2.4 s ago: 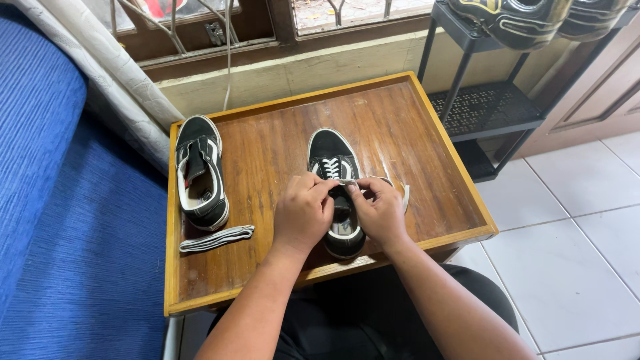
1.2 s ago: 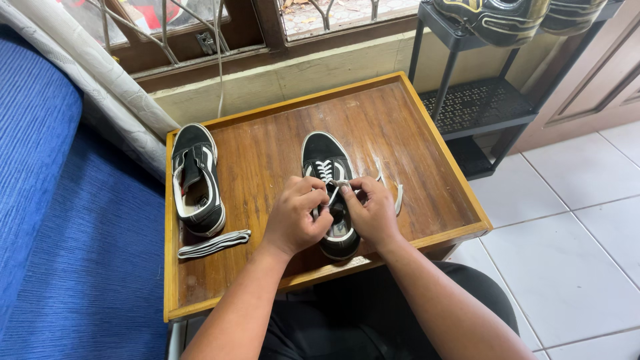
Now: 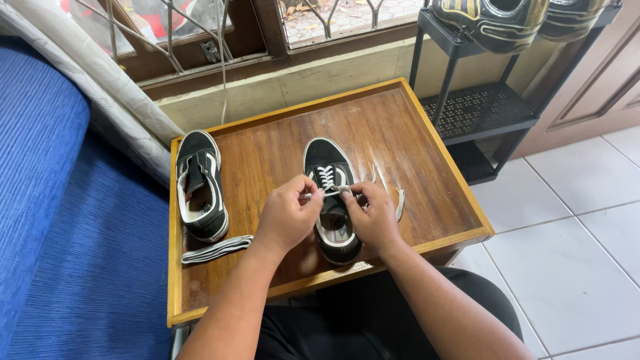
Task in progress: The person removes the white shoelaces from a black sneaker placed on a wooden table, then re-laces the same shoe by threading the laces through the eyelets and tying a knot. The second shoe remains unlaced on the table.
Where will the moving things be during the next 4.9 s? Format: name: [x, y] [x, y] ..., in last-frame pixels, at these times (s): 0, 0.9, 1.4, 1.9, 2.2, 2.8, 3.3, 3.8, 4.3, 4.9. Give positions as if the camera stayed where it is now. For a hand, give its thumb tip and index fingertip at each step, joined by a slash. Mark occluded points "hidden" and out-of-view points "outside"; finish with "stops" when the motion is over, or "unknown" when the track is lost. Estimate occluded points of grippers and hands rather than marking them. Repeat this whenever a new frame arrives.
left hand: [321, 191]/[316, 194] [309, 203]/[297, 204] [298, 203]/[299, 211] [304, 228]/[290, 221] [339, 217]/[327, 200] [323, 193]/[321, 192] [286, 208]/[289, 212] [327, 201]/[313, 204] [314, 199]/[306, 199] [315, 198]/[311, 199]
right hand: [345, 195]/[349, 192] [345, 193]/[348, 191] [346, 193]/[349, 191] [347, 194]/[349, 192] [347, 195]/[350, 192] [347, 194]/[350, 191] [347, 194]/[351, 192] [338, 206]/[343, 196] [348, 198]/[347, 187] [328, 194]/[328, 189]

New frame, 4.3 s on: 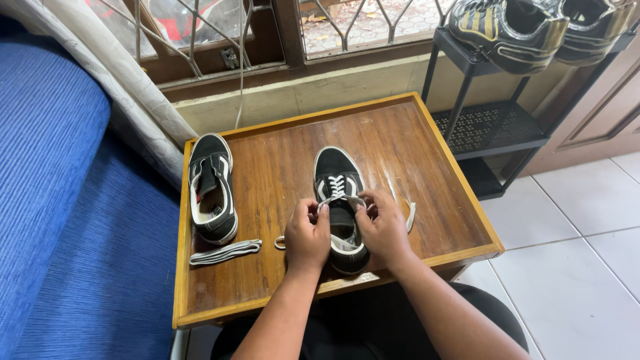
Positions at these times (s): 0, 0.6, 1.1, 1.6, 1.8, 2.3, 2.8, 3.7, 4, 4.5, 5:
right hand: [359, 206]/[358, 196] [340, 201]/[340, 196] [337, 203]/[340, 191] [339, 205]/[340, 199] [341, 203]/[344, 197] [342, 202]/[345, 196] [342, 202]/[344, 196] [342, 201]/[345, 197] [339, 203]/[341, 198] [346, 201]/[351, 197] [365, 194]/[366, 191]

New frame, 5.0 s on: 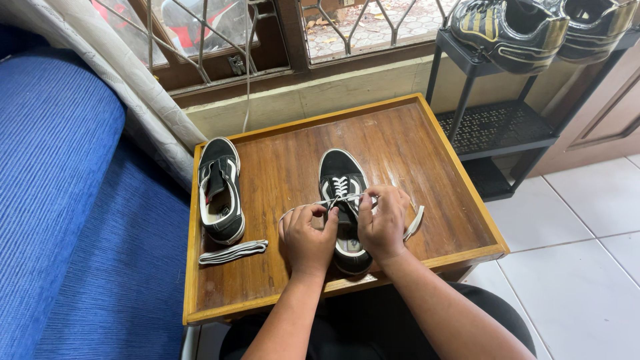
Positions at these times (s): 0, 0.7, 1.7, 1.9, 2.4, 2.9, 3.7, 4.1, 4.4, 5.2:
white shoelace: [343, 197] [343, 196] [339, 197] [340, 196] [353, 196] [339, 192] [360, 195] [361, 193] [350, 193] [354, 193]
left hand: [336, 210]/[324, 214] [334, 212]/[325, 210] [330, 211]/[326, 207] [330, 210]/[325, 208] [328, 210]/[324, 209] [330, 210]/[325, 207] [325, 209]/[324, 210] [326, 209]/[324, 209] [330, 210]/[325, 208] [335, 210]/[343, 195]
right hand: [366, 197]/[367, 194] [369, 189]/[371, 180] [346, 210]/[347, 191] [346, 207]/[345, 202] [386, 189]/[386, 187] [338, 208]/[337, 196] [411, 184]/[412, 182] [409, 182]/[416, 175] [345, 219]/[352, 204] [357, 202]/[360, 200]

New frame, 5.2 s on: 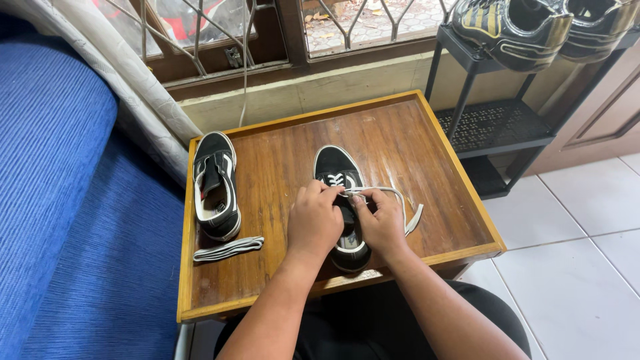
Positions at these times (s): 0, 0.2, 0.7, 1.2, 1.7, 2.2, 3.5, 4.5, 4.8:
white shoelace: [352, 189] [352, 190] [353, 188] [353, 188] [352, 188] [351, 189] [345, 191] [335, 199] [328, 203]
left hand: [334, 206]/[341, 191] [336, 207]/[344, 193] [348, 204]/[341, 201] [344, 201]/[343, 196] [351, 206]/[344, 198] [350, 205]/[343, 195] [334, 214]/[333, 218] [305, 242]/[307, 253] [266, 225]/[271, 237]

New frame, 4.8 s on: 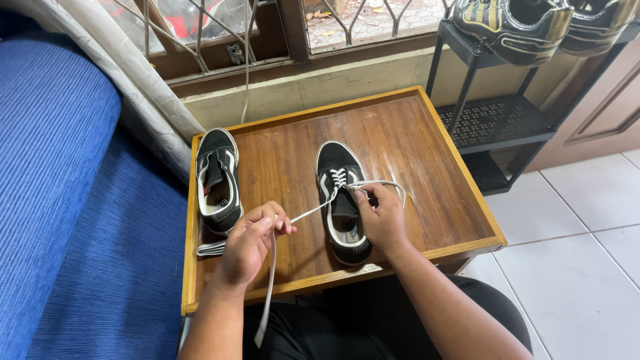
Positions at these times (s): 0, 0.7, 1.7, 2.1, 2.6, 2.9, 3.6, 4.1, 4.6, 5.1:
white shoelace: [330, 198] [345, 182] [336, 184] [335, 185] [334, 186] [336, 186] [338, 187] [337, 188] [338, 189] [351, 188]
left hand: [268, 220]/[273, 232] [340, 205]/[325, 199] [322, 193]/[321, 197] stops
right hand: [358, 193]/[359, 191] [357, 193]/[357, 188] [340, 196]/[335, 182] [339, 194]/[341, 191] [334, 199]/[335, 186] [336, 195]/[342, 192] [347, 187]/[351, 192] [347, 197]/[352, 197] [354, 200]/[356, 207] [374, 192]/[367, 200]

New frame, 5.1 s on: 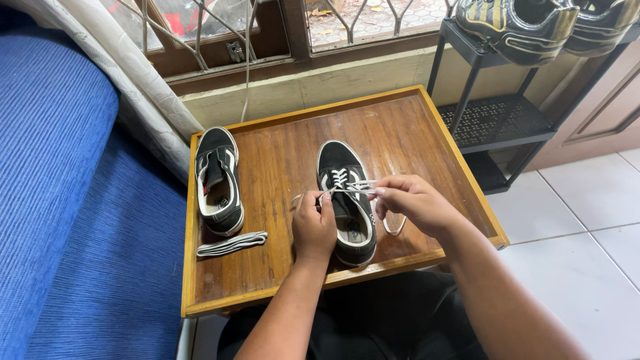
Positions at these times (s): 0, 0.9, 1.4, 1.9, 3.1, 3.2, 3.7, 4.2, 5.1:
white shoelace: [357, 187] [384, 183] [385, 180] [386, 181] [383, 180] [384, 180] [383, 180] [383, 181] [375, 181]
left hand: [327, 194]/[325, 197] [327, 193]/[326, 196] [329, 194]/[326, 196] [330, 195]/[327, 195] [342, 203]/[346, 184] [339, 201]/[345, 186] [356, 203]/[345, 196] [341, 194]/[342, 195] [339, 203]/[338, 204]
right hand: [380, 191]/[373, 200] [453, 156]/[437, 158] [432, 161]/[438, 149] [347, 208]/[353, 189] [361, 187]/[363, 185] stops

